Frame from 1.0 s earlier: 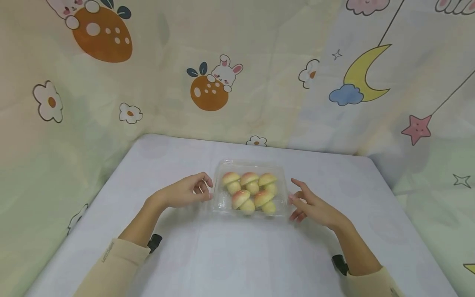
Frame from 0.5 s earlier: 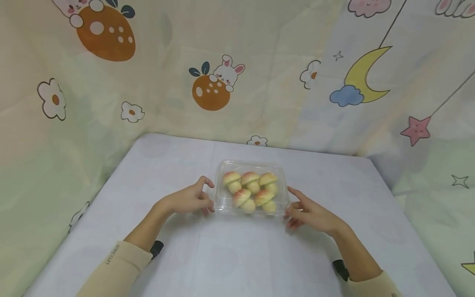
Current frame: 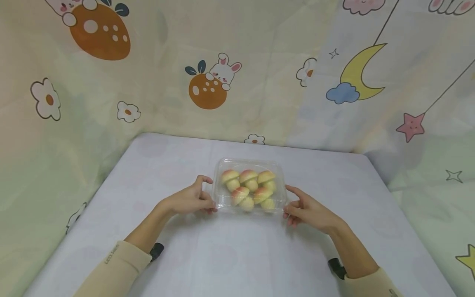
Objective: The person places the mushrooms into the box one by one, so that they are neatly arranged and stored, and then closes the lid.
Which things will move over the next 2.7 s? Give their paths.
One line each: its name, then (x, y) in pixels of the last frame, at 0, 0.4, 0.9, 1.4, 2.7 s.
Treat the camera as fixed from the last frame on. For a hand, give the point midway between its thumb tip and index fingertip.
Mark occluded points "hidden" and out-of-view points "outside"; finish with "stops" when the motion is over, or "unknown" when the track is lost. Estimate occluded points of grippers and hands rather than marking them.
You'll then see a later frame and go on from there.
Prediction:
right hand: (286, 198) (286, 199) (285, 199) (288, 198) (285, 216)

